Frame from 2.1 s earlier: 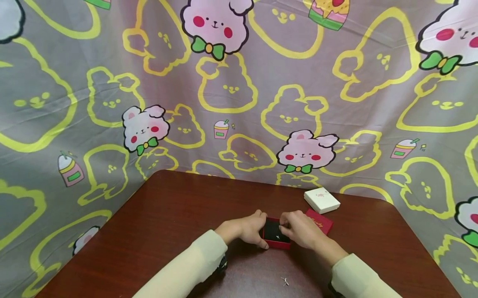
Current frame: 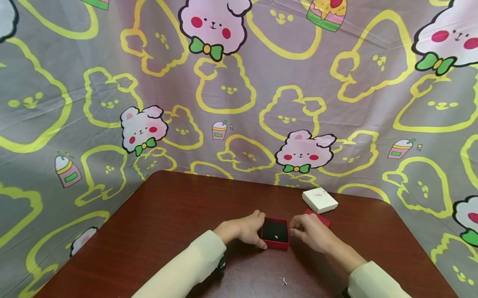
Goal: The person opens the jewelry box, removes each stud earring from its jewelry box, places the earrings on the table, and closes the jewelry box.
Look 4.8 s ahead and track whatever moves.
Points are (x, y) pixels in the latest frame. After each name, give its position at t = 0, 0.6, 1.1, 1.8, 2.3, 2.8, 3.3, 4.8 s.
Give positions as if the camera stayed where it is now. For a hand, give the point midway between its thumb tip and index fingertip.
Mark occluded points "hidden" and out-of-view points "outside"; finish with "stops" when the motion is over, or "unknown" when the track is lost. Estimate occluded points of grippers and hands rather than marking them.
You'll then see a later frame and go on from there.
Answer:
small silver stud earring: (290, 232) (293, 237) (293, 243) (287, 262) (286, 266) stops
right hand: (291, 232) (293, 235) (293, 242) (286, 263) (285, 268) (284, 260) (283, 248) (276, 238)

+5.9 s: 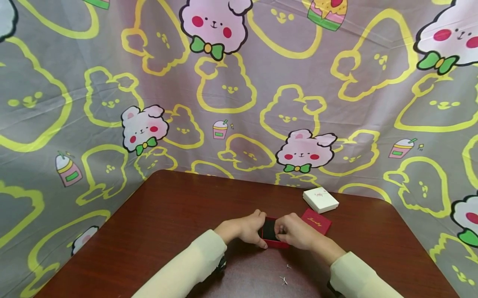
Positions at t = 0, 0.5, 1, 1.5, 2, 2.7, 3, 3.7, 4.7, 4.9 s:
small silver stud earring: (280, 233) (280, 231) (282, 231) (284, 232) (285, 234) (284, 242) (283, 247) (282, 258) (282, 271) (282, 272)
right hand: (277, 238) (279, 237) (282, 235) (285, 234) (286, 235) (284, 243) (284, 248) (282, 259) (283, 272) (282, 273)

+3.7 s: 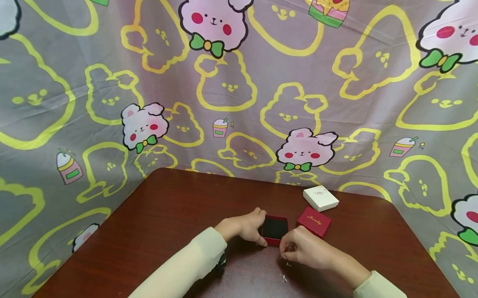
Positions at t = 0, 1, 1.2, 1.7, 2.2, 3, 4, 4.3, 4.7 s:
red jewelry box lid with gold lettering: (314, 221) (314, 221) (314, 221) (314, 221) (314, 221) (314, 221) (309, 222) (308, 223) (300, 217)
small silver stud earring: (282, 257) (282, 269) stops
right hand: (281, 258) (282, 270) (282, 271) (281, 266) (283, 247) (294, 223) (307, 224) (308, 225) (299, 216)

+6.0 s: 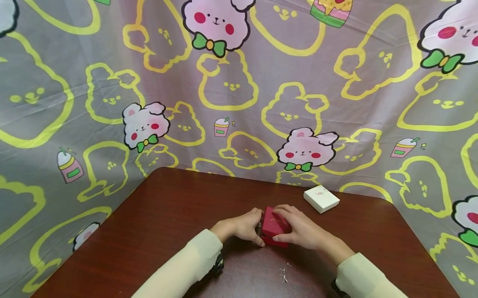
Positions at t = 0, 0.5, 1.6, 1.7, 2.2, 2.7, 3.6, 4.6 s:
right hand: (272, 225) (270, 228) (270, 230) (270, 230) (274, 230) (276, 232) stops

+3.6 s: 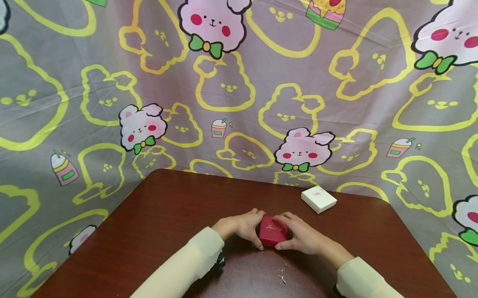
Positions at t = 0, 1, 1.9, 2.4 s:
red jewelry box base with black lining: (271, 245) (272, 245) (278, 228) (281, 216)
red jewelry box lid with gold lettering: (273, 230) (273, 230) (280, 215) (284, 205)
right hand: (273, 233) (275, 234) (283, 219) (287, 210)

